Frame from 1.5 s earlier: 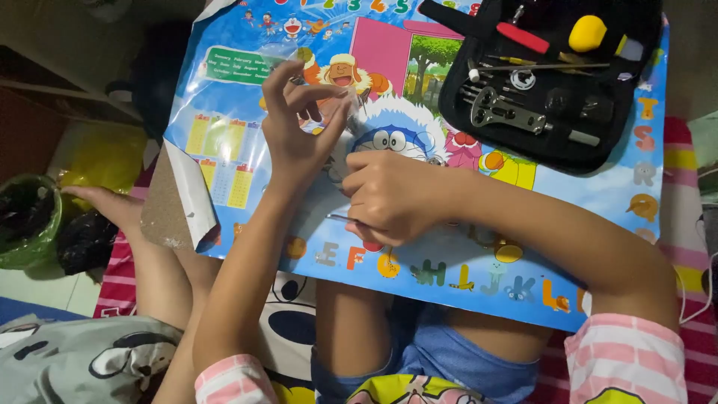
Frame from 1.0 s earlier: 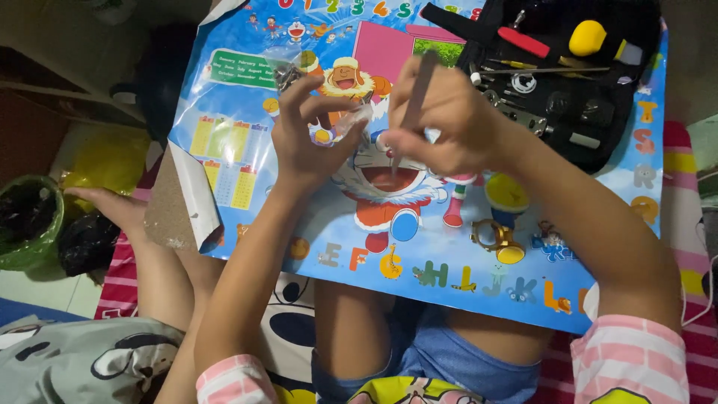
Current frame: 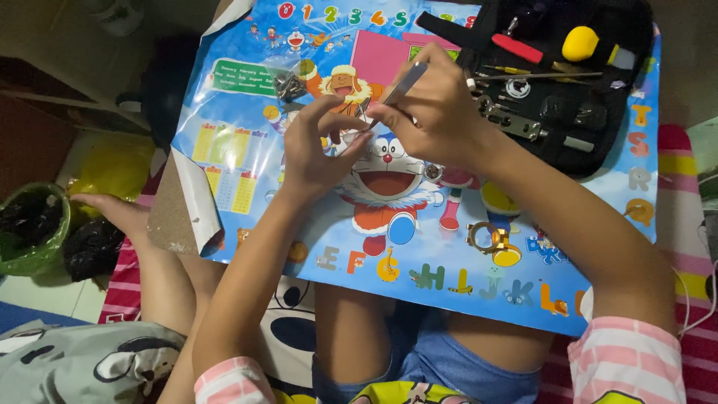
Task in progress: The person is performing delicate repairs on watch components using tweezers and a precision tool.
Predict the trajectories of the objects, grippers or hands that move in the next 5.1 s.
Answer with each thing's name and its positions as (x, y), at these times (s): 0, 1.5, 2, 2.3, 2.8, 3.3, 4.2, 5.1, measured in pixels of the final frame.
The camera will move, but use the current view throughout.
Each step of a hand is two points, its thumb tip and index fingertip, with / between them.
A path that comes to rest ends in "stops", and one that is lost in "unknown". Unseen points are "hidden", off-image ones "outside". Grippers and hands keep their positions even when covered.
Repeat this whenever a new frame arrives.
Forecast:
metal tweezers: (401, 90) (409, 87) (408, 88) (414, 82) (446, 48) (394, 87) (396, 114) (411, 112)
small clear plastic bag: (351, 137) (362, 150) (363, 149) (363, 147) (343, 116) (320, 102) (328, 111) (323, 110)
left hand: (368, 133)/(337, 98) (376, 153)/(355, 102) (378, 158)/(362, 107) (376, 156)/(359, 106) (350, 125)/(312, 78) (334, 107)/(287, 77) (342, 113)/(296, 79) (334, 111)/(290, 77)
right hand: (370, 109)/(386, 116) (387, 97)/(409, 118) (385, 100)/(411, 121) (387, 93)/(417, 115) (405, 62)/(413, 69) (368, 100)/(397, 112) (372, 106)/(375, 117) (386, 110)/(388, 126)

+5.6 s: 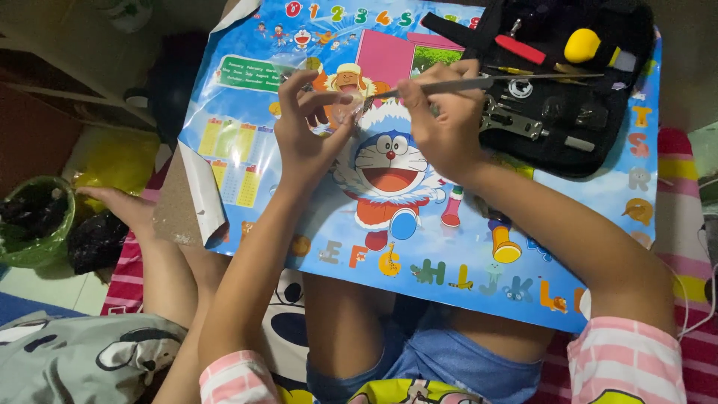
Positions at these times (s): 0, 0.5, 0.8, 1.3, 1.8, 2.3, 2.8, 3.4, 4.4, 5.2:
metal tweezers: (432, 89) (452, 83) (487, 221) (434, 154) (399, 106) (391, 102) (386, 110) (401, 113) (386, 130) (390, 125)
small clear plastic bag: (344, 108) (347, 107) (352, 109) (332, 86) (299, 80) (300, 97) (307, 99) (321, 113) stops
left hand: (351, 117)/(314, 74) (351, 110)/(316, 76) (358, 116)/(325, 75) (336, 91)/(293, 55) (310, 87)/(267, 50) (317, 104)/(276, 72) (323, 107)/(278, 68) (333, 117)/(295, 72) stops
right hand: (400, 83)/(403, 110) (412, 78)/(410, 89) (464, 226)/(449, 242) (412, 161)/(412, 186) (381, 113)/(374, 126) (367, 107)/(383, 135) (363, 111)/(373, 122) (364, 109)/(360, 108) (361, 134)/(380, 138) (363, 132)/(382, 136)

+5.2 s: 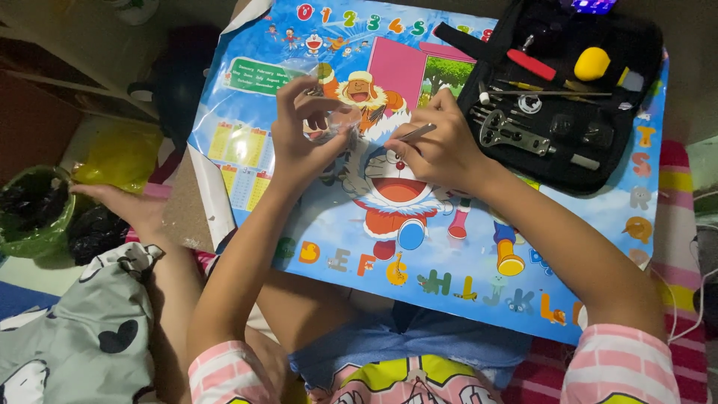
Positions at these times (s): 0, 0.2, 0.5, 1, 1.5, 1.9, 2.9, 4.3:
metal tweezers: (408, 136) (413, 133) (410, 140) (405, 133) (424, 119) (412, 133) (414, 95) (384, 70)
small clear plastic bag: (339, 121) (338, 121) (339, 122) (340, 120) (358, 143) (351, 144) (341, 123) (343, 122)
left hand: (347, 123)/(313, 79) (350, 123)/(313, 78) (349, 123)/(313, 79) (352, 123)/(314, 79) (374, 148)/(355, 106) (366, 146)/(365, 132) (348, 123)/(322, 99) (349, 126)/(320, 101)
right hand: (382, 143)/(399, 146) (381, 146)/(404, 151) (381, 153)/(408, 156) (383, 144)/(416, 156) (388, 126)/(401, 134) (385, 135)/(394, 137) (395, 115)/(402, 108) (373, 90)/(395, 84)

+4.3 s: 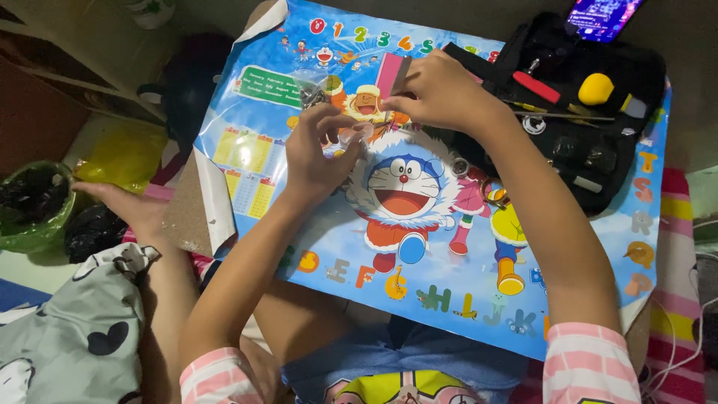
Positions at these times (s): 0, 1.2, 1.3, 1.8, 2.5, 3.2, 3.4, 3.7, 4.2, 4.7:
metal tweezers: (396, 86) (398, 93) (391, 98) (408, 82) (388, 111) (397, 89) (391, 93) (405, 81) (380, 115) (379, 116)
small clear plastic bag: (353, 134) (352, 136) (353, 136) (355, 132) (340, 115) (350, 133) (345, 132) (333, 117) (323, 106) (316, 103)
left hand: (359, 138)/(333, 113) (361, 139)/(332, 112) (364, 141)/(334, 110) (360, 132)/(334, 113) (347, 121)/(317, 95) (364, 136)/(333, 100) (356, 136)/(329, 106) (338, 122)/(313, 100) (334, 115)/(299, 97) (330, 109)/(292, 94)
right hand: (384, 104)/(405, 101) (371, 121)/(389, 115) (370, 125)/(378, 118) (382, 107)/(408, 105) (377, 131)/(392, 126) (373, 108)/(377, 110) (369, 114)/(376, 115) (380, 99)/(403, 110) (364, 136)/(375, 128) (366, 137)/(377, 130)

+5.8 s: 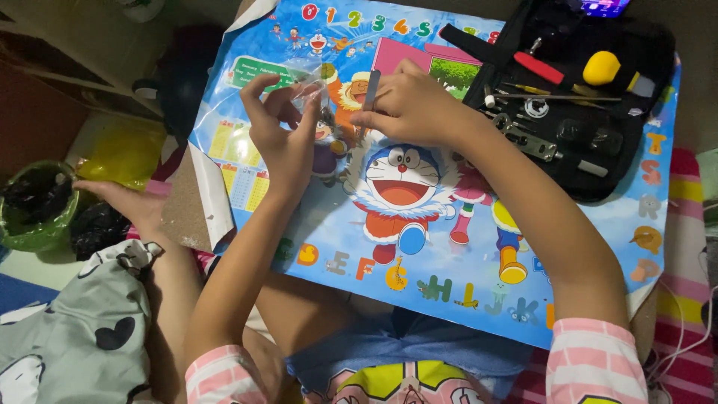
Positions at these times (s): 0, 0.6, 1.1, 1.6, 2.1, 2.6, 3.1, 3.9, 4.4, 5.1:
metal tweezers: (369, 101) (353, 115) (361, 105) (401, 57) (388, 70) (339, 139) (335, 149) (392, 77) (394, 76) (364, 95)
small clear plastic bag: (306, 89) (309, 89) (309, 89) (327, 99) (322, 104) (297, 91) (268, 83) (325, 101) (309, 93) (301, 83)
left hand: (321, 97)/(278, 81) (322, 96)/(279, 80) (322, 98)/(279, 78) (336, 111)/(297, 84) (336, 109)/(296, 82) (306, 92)/(259, 73) (278, 81)/(232, 71) (338, 113)/(288, 78) (315, 102)/(265, 76) (314, 95)/(260, 72)
right hand: (358, 121)/(382, 123) (342, 131)/(370, 130) (348, 120)/(371, 128) (371, 61)/(398, 97) (355, 77)/(380, 97) (317, 158)/(341, 150) (318, 158)/(338, 161) (366, 76)/(383, 108) (369, 77)/(375, 102) (349, 102)/(373, 119)

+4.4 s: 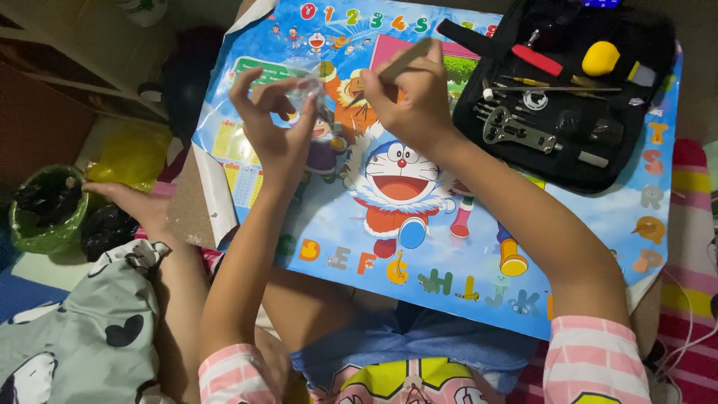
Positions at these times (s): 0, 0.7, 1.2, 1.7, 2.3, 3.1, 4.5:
metal tweezers: (389, 72) (361, 92) (380, 73) (374, 83) (370, 96) (362, 101) hidden
small clear plastic bag: (306, 91) (298, 82) (320, 104) (309, 91) stops
left hand: (313, 99)/(263, 75) (312, 93)/(258, 71) (334, 111)/(289, 77) (318, 103)/(271, 76) (321, 99)/(270, 76) (321, 98)/(271, 75) (318, 95)/(270, 65)
right hand: (365, 73)/(371, 98) (347, 99)/(371, 116) (351, 75)/(370, 110) (358, 87)/(375, 99) (355, 98)/(376, 115) (354, 107)/(376, 116) unknown

